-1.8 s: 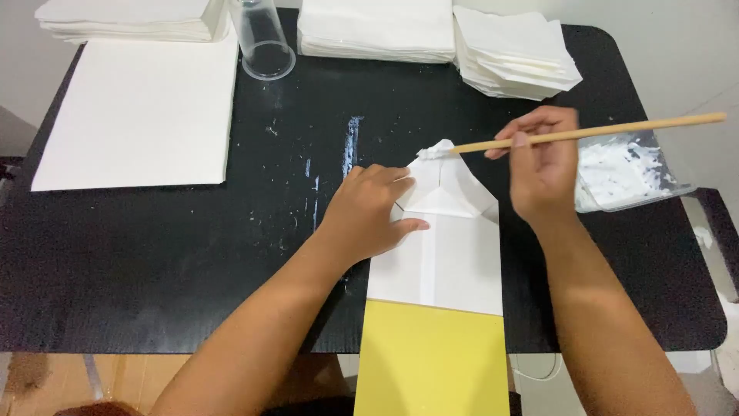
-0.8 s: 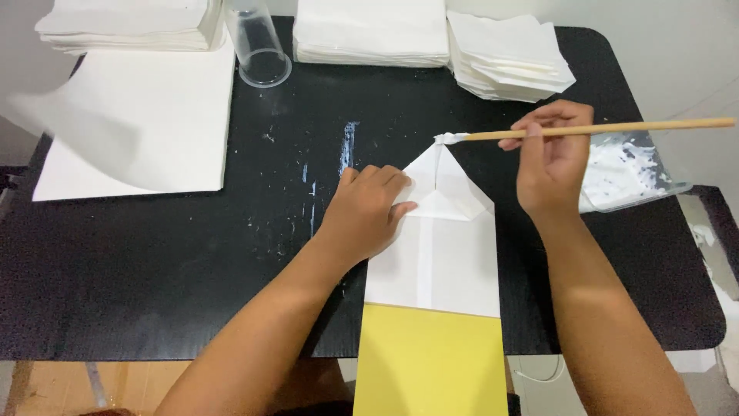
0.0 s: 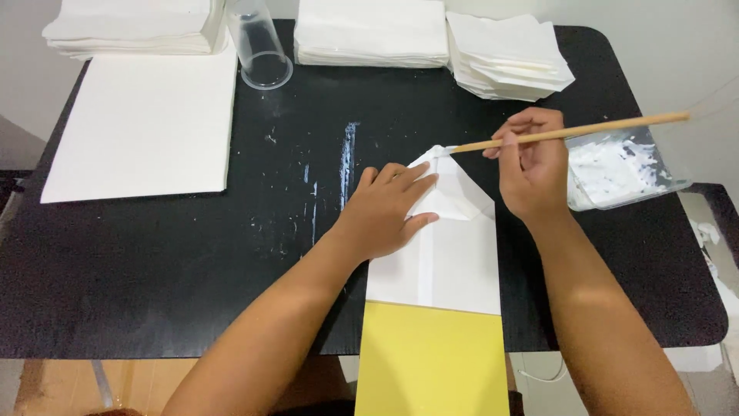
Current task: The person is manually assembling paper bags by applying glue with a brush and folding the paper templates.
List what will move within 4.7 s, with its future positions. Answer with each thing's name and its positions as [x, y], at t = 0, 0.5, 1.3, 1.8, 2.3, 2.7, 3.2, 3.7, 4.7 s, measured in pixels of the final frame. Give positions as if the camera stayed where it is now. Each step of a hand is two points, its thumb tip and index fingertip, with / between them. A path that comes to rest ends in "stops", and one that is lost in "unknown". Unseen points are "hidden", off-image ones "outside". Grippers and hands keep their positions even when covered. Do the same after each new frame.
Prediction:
wooden glue brush: [559, 134] [583, 133] [577, 134] [580, 135] [586, 130] [615, 120] [720, 134] [684, 144] [684, 144]
yellow cardboard template: [433, 304] [432, 303] [432, 304] [432, 305] [432, 305] [433, 305] [432, 306] [431, 306] [429, 320]
left hand: [436, 218]/[435, 182] [437, 217]/[439, 184] [437, 218]/[441, 185] [437, 217]/[440, 184] [433, 215]/[441, 181] [434, 217]/[442, 181] [433, 212]/[436, 173] [433, 210]/[434, 213] [411, 204]/[402, 156]
right hand: [514, 131]/[519, 119] [529, 127]/[535, 116] [522, 130]/[526, 117] [521, 133]/[522, 121] [520, 134]/[524, 124] [552, 129]/[551, 119] [681, 124]/[721, 132] [649, 117]/[716, 87] [437, 208]/[448, 175]

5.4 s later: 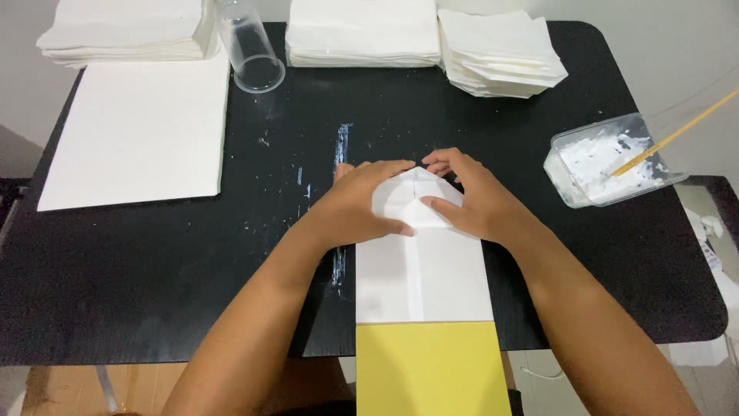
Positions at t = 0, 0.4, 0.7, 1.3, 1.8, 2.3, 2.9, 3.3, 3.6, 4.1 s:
left hand: [410, 235]/[412, 167] [406, 235]/[417, 188] [411, 233]/[415, 202] [416, 235]/[417, 204] [387, 195]/[363, 176] [407, 224]/[407, 202] [404, 213]/[401, 187] [401, 211]/[398, 195] [402, 224]/[398, 202] [407, 199]/[401, 207]
right hand: [430, 202]/[429, 165] [434, 208]/[427, 175] [436, 212]/[424, 197] [435, 218]/[425, 207] [437, 219]/[425, 207] [436, 220]/[427, 205] [433, 215]/[424, 208] [435, 214]/[426, 210] [433, 214]/[427, 202] [435, 206]/[431, 204]

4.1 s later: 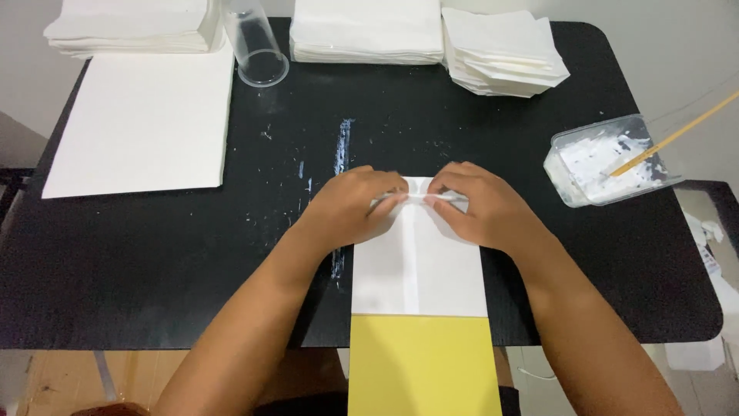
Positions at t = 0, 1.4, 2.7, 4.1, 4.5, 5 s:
folded white paper bag: [417, 247] [520, 108] [545, 102] [518, 40] stops
yellow cardboard template: [418, 313] [420, 113] [352, 111] [344, 32] [452, 146] [426, 193]
left hand: [406, 193]/[401, 201] [236, 121]/[329, 104] [257, 125]/[247, 88] [256, 102]/[238, 82] [177, 131]/[289, 110] [136, 154]/[206, 122]
right hand: [434, 201]/[431, 199] [596, 108]/[633, 119] [647, 108]/[674, 99] [522, 45]/[469, 46] [495, 117]/[493, 124] [452, 162]/[466, 130]

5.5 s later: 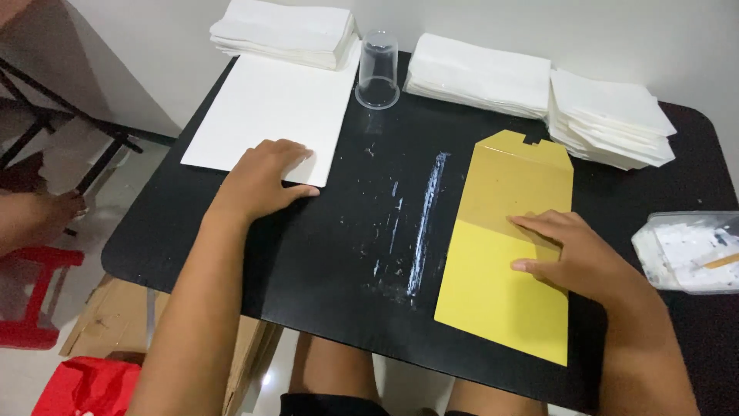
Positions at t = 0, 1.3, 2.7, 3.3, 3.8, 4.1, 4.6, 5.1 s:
white paper sheet: [275, 113] [259, 106] [243, 92] [155, 83] [284, 93] [521, 131] [548, 182] [551, 204]
left hand: [315, 193]/[309, 153] [290, 173]/[299, 158] [234, 132]/[253, 111] [75, 106]/[64, 92] [59, 106]/[59, 98] [322, 97]/[328, 80] [451, 124]/[448, 107] [422, 152]/[403, 117]
right hand: [517, 268]/[510, 219] [334, 129]/[333, 114] [296, 33]/[286, 38] [220, 3]/[214, 44] [476, 142]/[503, 95] outside [649, 190]/[654, 170] [673, 197]/[670, 175]

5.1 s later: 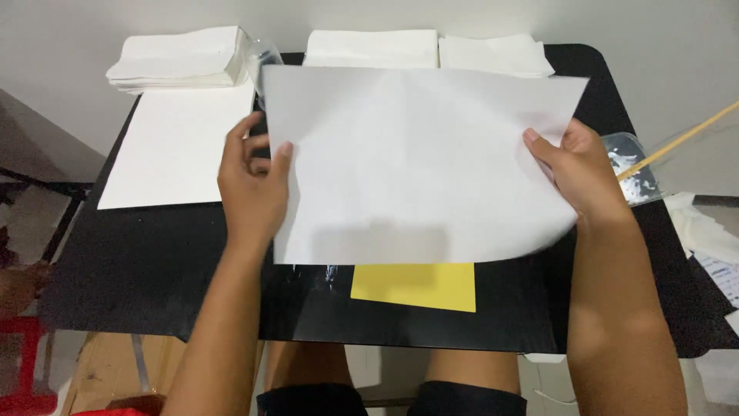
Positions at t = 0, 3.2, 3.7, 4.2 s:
yellow cardboard template: [413, 281] hidden hidden [344, 243]
white paper sheet: [418, 165] [394, 211] [389, 226] [451, 227]
right hand: [527, 133]/[526, 114] [462, 170]/[471, 116] [413, 215]/[414, 170] [445, 188]/[439, 153]

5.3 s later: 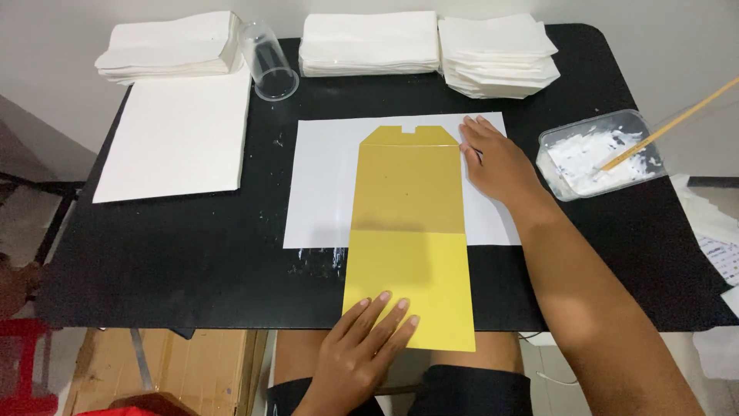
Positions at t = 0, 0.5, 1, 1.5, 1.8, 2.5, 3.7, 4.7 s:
white paper sheet: [402, 181] [402, 181] [402, 181] [402, 181] [402, 181] [401, 176] [392, 176] [378, 175]
left hand: [397, 339]/[415, 320] [400, 352]/[412, 326] [408, 365]/[412, 331] [404, 364]/[415, 334] [407, 360]/[415, 334] [416, 195]/[405, 147] [415, 194]/[401, 151] [414, 195]/[401, 151]
right hand: [467, 147]/[461, 126] [467, 145]/[461, 125] [466, 145]/[462, 124] [466, 145]/[462, 124] [465, 145]/[461, 123] [480, 130]/[480, 131] [457, 153]/[491, 120] [412, 155]/[425, 107]

